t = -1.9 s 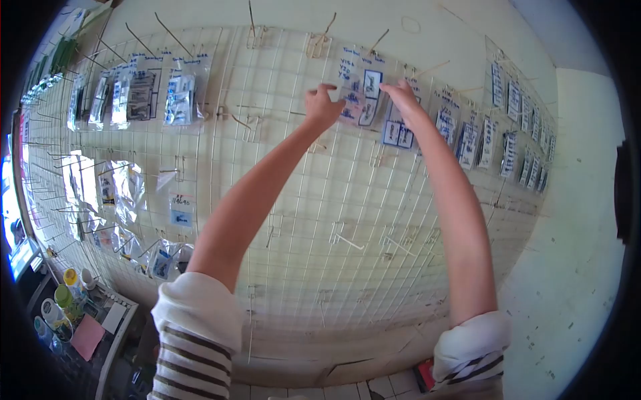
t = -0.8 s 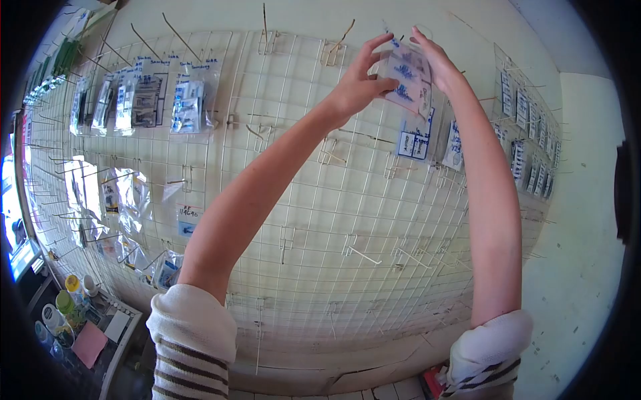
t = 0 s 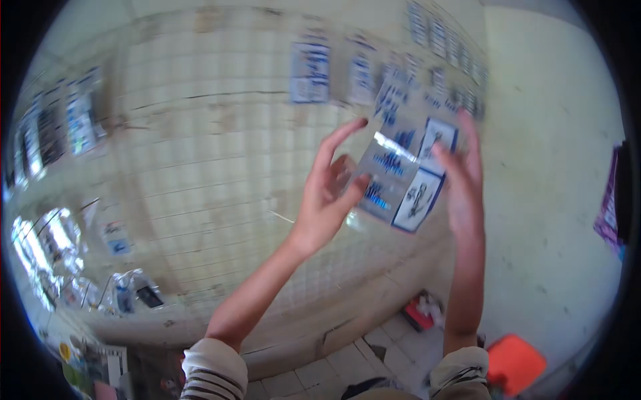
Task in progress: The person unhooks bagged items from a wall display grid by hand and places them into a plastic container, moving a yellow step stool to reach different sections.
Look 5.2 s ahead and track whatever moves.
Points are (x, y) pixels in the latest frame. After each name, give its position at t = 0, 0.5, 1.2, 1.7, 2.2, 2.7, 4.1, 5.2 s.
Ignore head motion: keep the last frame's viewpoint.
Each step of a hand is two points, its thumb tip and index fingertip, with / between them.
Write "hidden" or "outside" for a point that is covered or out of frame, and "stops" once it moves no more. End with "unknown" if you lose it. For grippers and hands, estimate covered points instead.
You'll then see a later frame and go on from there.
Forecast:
clear bag of small parts with two white cards: (406, 160) (431, 361) (390, 393) (391, 391) (397, 389) stops
clear bag with blue-bordered four-panel card: (311, 70) (311, 70) (311, 70) (311, 70) (311, 70) (311, 70) (328, 44) (450, 313)
left hand: (370, 181)/(358, 123) (418, 363)/(421, 340) (375, 399)/(383, 391) outside/(378, 389) (338, 382)/(340, 371) (369, 233)/(383, 199) (321, 52)/(298, 34) (438, 324)/(439, 302)
right hand: (442, 143)/(464, 113) (436, 367)/(461, 359) outside/(398, 396) outside/(392, 396) outside (427, 211)/(428, 191) (349, 48)/(343, 48) (457, 327)/(461, 324)

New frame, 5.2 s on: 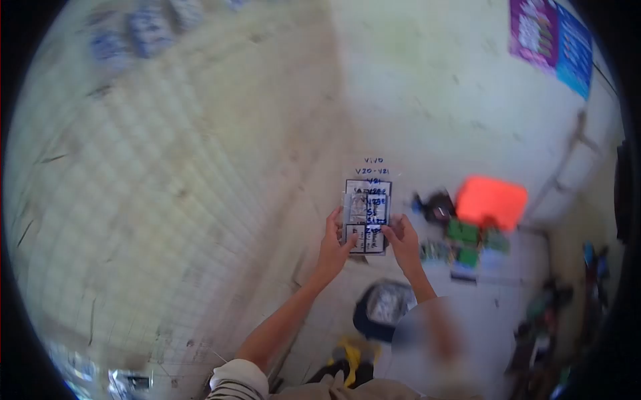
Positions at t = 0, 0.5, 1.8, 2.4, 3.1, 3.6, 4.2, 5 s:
clear bag with blue-bordered four-panel card: (368, 212) (386, 301) stops
clear parts bag marked Y20 in blue: (110, 50) (110, 50) (110, 50) (110, 50) (110, 50) (114, 40) (118, 15) outside
left hand: (356, 235)/(341, 208) (379, 311)/(375, 296) (342, 337)/(345, 324) (287, 335)/(294, 301) (104, 70)/(88, 68) (117, 68)/(89, 69) (111, 29)/(97, 27) outside
right hand: (386, 225)/(390, 217) (394, 309)/(398, 306) (410, 323)/(419, 315) (378, 219)/(377, 207) (133, 42)/(151, 40) (140, 35)/(150, 41) (137, 8)/(139, 8) outside

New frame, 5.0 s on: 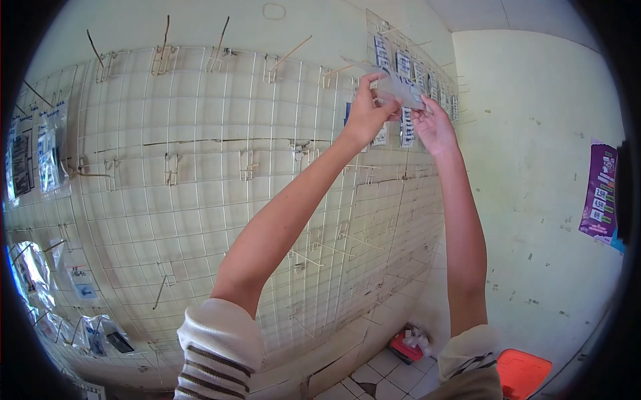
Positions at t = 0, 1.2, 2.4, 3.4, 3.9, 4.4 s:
clear parts bag marked Y20 in blue: (397, 90) (461, 393) outside stops
clear parts bag with dark blue and white cards: (350, 113) (350, 113) (350, 113) (350, 113) (354, 122) (370, 120)
left hand: (402, 102)/(383, 74) (443, 398)/(445, 374) outside (388, 182)/(393, 159) (355, 137)/(351, 128) (369, 135)/(363, 125)
right hand: (423, 96)/(422, 96) outside outside (408, 182)/(406, 172) (372, 143)/(378, 142) (380, 135)/(383, 138)

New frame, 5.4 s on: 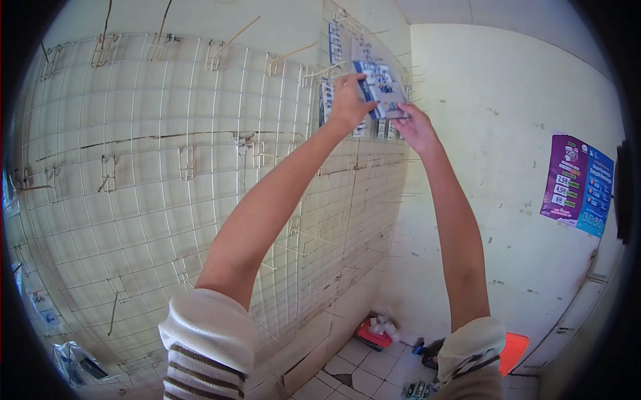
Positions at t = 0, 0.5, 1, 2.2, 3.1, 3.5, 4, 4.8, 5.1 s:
clear parts bag with dark blue and white cards: (381, 87) (452, 246) outside outside stops
left hand: (372, 102)/(363, 73) (443, 252)/(442, 225) outside outside outside outside outside outside outside
right hand: (400, 103)/(397, 97) (459, 266)/(479, 245) outside outside unknown

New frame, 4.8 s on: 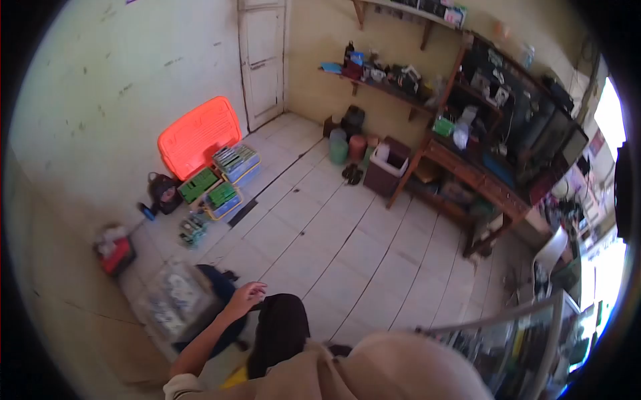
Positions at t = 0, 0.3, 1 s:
left hand: (262, 293)/(265, 286) (298, 294)/(297, 288) (299, 350)/(293, 349)
right hand: (370, 355)/(371, 354) (378, 318)/(378, 316) (340, 260)/(339, 259)

